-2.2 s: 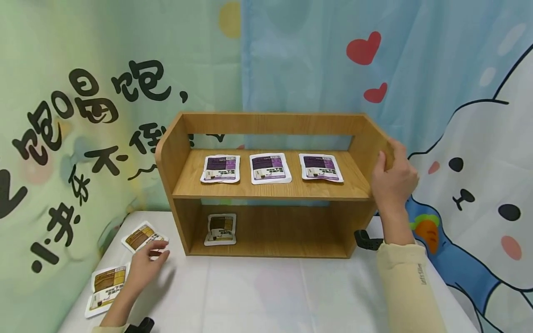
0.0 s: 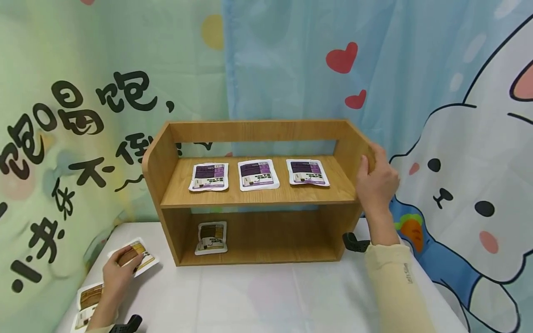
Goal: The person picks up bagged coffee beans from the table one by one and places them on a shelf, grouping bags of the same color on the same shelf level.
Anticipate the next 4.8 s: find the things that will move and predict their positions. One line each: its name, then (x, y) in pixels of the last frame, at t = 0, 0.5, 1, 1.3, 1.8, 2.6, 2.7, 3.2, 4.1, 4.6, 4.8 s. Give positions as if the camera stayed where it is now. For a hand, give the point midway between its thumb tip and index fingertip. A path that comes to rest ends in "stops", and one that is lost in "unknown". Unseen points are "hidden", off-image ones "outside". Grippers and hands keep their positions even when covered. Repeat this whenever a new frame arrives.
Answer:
brown and white coffee bag: (134, 258) (142, 290) (172, 291) (196, 280) (226, 263) (251, 237) (253, 237) (261, 235) stops
left hand: (163, 244) (173, 273) (199, 278) (222, 269) (250, 254) (273, 230) (274, 229) (282, 227) (279, 227) (279, 225) (275, 224)

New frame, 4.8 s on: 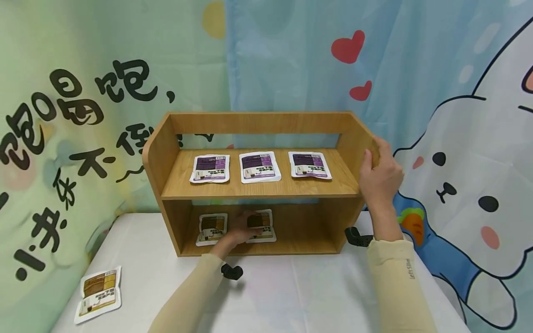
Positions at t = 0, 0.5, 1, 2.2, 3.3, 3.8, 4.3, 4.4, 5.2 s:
brown and white coffee bag: (99, 294) (99, 294) (99, 294) hidden (174, 286) (214, 267) (246, 241) (254, 237) (291, 226)
left hand: (277, 217) (251, 231) (186, 246) unknown

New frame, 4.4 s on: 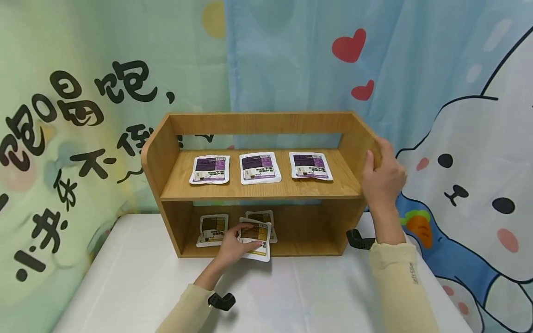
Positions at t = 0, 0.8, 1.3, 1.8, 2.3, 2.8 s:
brown and white coffee bag: (254, 239) (292, 227) (308, 225) (307, 227) (305, 228) (302, 227)
left hand: (276, 229) (310, 218) (324, 218) (324, 220) (321, 221) (318, 221)

